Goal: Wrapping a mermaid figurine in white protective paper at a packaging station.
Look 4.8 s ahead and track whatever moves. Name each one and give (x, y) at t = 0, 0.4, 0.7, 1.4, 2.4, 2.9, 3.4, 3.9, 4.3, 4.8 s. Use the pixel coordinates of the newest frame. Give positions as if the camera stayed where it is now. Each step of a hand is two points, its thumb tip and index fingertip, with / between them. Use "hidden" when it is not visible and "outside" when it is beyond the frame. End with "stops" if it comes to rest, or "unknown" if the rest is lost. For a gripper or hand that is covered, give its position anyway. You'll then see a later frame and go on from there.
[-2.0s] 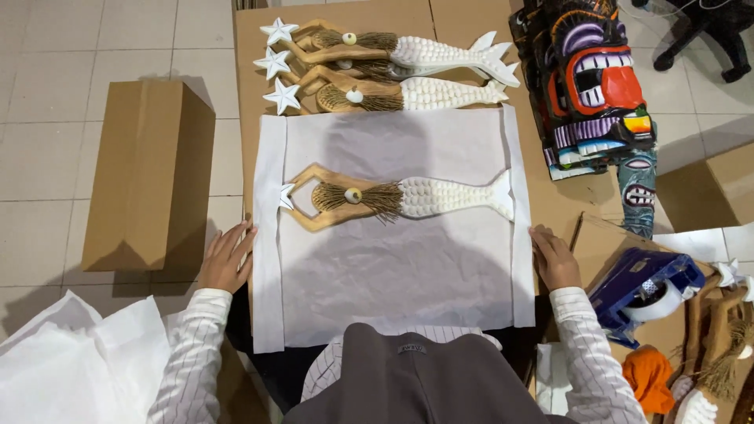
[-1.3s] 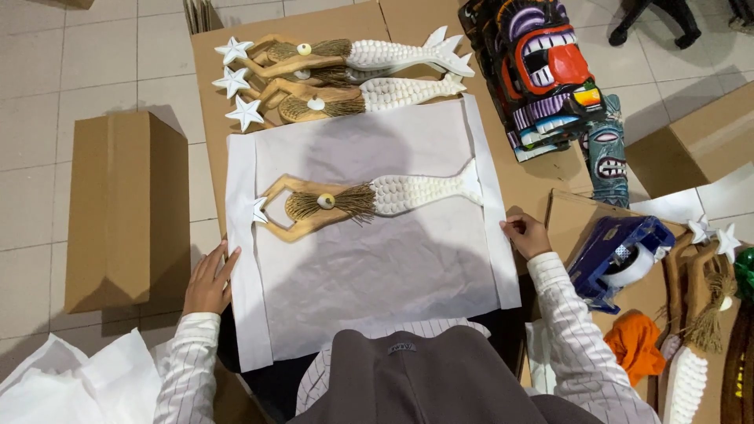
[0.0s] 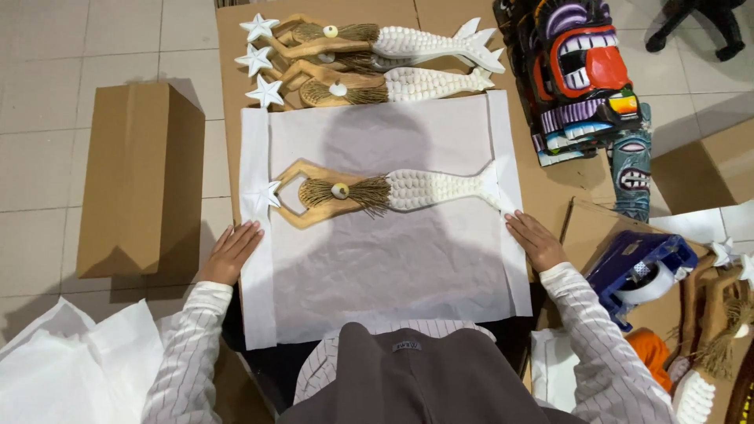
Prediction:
white wrapping paper sheet: (383, 220) (387, 216) (389, 215) (385, 177) (373, 163) (372, 162) (371, 163) (373, 164) (375, 183) (381, 199)
left hand: (252, 250)/(263, 232) (253, 246)/(261, 228) (255, 238)/(256, 221) (245, 211)/(239, 221) (244, 180)/(240, 186) (239, 180)/(234, 186) (238, 178)/(235, 185) (234, 186)/(228, 196) (243, 220)/(239, 233) (360, 236)/(341, 208)
right hand: (516, 237)/(503, 226) (516, 232)/(507, 222) (523, 219)/(512, 208) (519, 182)/(518, 193) (507, 151)/(506, 159) (507, 152)/(513, 160) (512, 168)/(517, 183) (508, 181)/(520, 191) (507, 206)/(521, 216) (402, 246)/(402, 220)

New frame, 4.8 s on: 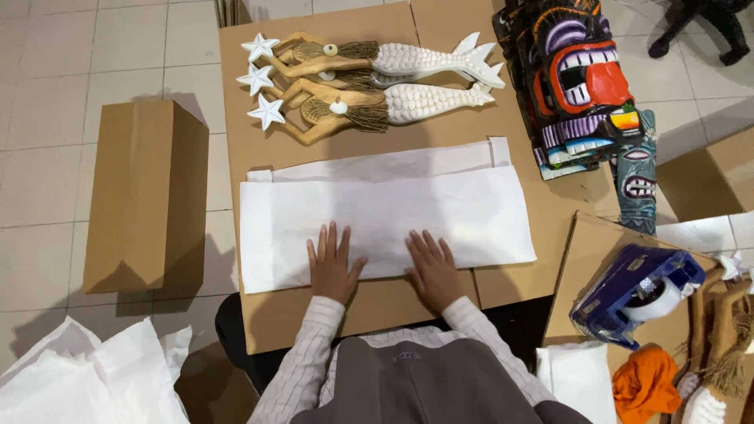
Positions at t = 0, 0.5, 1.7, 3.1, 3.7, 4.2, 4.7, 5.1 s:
left hand: (365, 257)/(345, 229) (300, 232)/(271, 214) (247, 219)/(240, 222) (263, 217)/(251, 207) (264, 232)/(260, 209) (266, 227)/(259, 211) (281, 224)/(262, 206) (276, 220)/(258, 213)
right hand: (407, 267)/(407, 240) (467, 215)/(472, 192) (511, 186)/(521, 186) (504, 193)/(515, 183) (510, 201)/(509, 186) (510, 195)/(509, 189) (501, 202)/(511, 195) (503, 197)/(511, 192)

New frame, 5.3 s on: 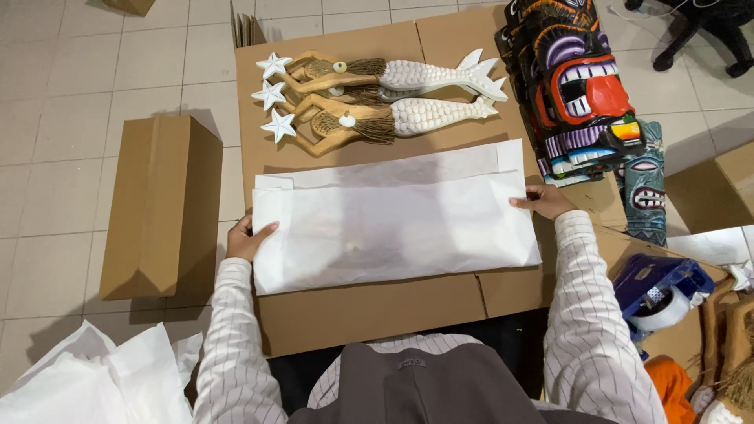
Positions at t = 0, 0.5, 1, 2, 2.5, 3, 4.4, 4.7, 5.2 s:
white wrapping paper sheet: (394, 220) (396, 222) (393, 243) (392, 241) (394, 241) (391, 245) (390, 245) (388, 249) (392, 254)
left hand: (281, 227)/(268, 220) (271, 229)/(263, 217) (263, 230)/(262, 228) (229, 219)/(251, 231) (263, 233)/(240, 235) (258, 233)/(249, 235) (262, 234)/(248, 232) (262, 246)/(244, 244) (261, 270)/(255, 279)
right hand: (509, 204)/(514, 197) (514, 203)/(516, 193) (526, 203)/(524, 207) (514, 213)/(534, 211) (523, 206)/(527, 212) (520, 214)/(526, 217) (523, 212)/(529, 216) (518, 211)/(529, 215) (517, 210)/(529, 214)

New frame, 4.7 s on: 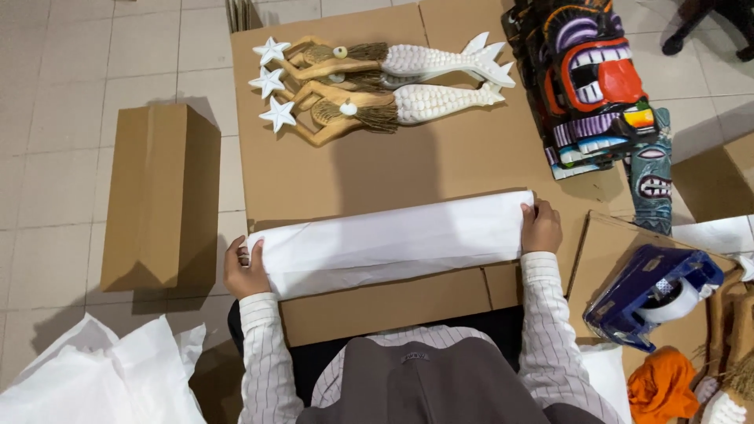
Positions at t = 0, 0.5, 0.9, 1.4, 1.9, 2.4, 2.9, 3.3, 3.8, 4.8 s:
left hand: (262, 241)/(243, 238) (261, 264)/(254, 274) (257, 244)/(253, 251) (260, 242)/(254, 238) (278, 234)/(266, 218) (303, 242)/(270, 226) (417, 238)/(399, 212) (365, 241)/(342, 222) (298, 250)/(276, 232) (278, 253)/(251, 242)
right hand: (523, 204)/(535, 207) (522, 203)/(534, 206) (522, 202)/(534, 207) (525, 201)/(535, 205) (523, 208)/(537, 192) (495, 209)/(519, 188) (494, 208)/(519, 187) (494, 209)/(519, 187) (477, 211)/(500, 189) (505, 211)/(523, 189)

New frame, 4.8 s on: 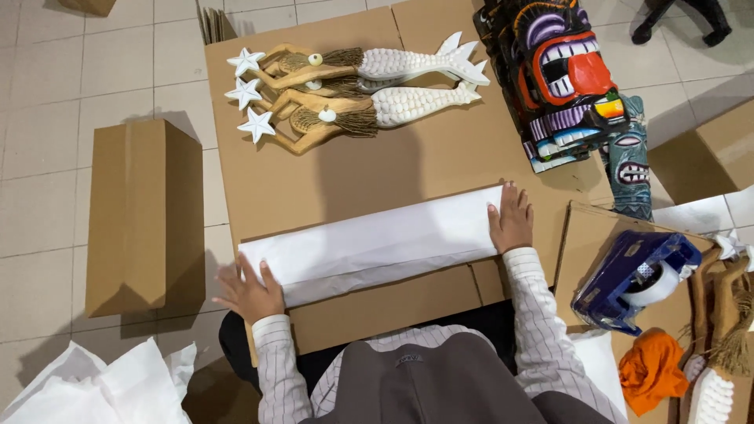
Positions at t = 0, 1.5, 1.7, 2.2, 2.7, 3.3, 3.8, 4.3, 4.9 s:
strip of clear tape: hidden (625, 309) (633, 311) (637, 314) (616, 327) (617, 326) (611, 329) (623, 323) (621, 321)
left hand: (265, 264)/(237, 255) (389, 268)/(398, 248) stops
right hand: (489, 207)/(505, 184) (628, 311)/(622, 319) (639, 315)/(630, 321) (641, 325)/(633, 332) (618, 333)/(611, 338) (621, 330)/(610, 333) (638, 340)/(609, 328) (643, 331)/(621, 331) (625, 324)/(618, 326)

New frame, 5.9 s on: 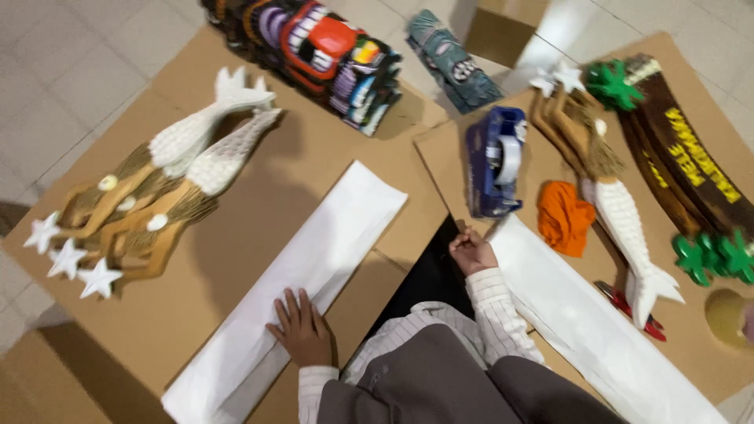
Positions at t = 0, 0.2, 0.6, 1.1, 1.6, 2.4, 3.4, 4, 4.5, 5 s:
strip of clear tape: (459, 227) (438, 219) (307, 287) (305, 292) (305, 291) (309, 289) (301, 297) (307, 296) hidden hidden
left hand: (307, 305)/(298, 287) (309, 306)/(299, 288) (310, 307)/(296, 291) (306, 307)/(299, 304) (306, 310)/(299, 305) (297, 313)/(286, 300) (307, 303)/(290, 297) (307, 302)/(292, 296) (268, 346)/(240, 347) (204, 397)/(196, 410)
right hand: (470, 226)/(469, 230) (443, 223)/(442, 221) (307, 286)/(303, 280) (306, 289)/(300, 287) (314, 302)/(284, 267) (318, 301)/(291, 265) (312, 303)/(285, 274) (307, 302)/(309, 260) (342, 255)/(338, 231) (380, 198)/(396, 180)

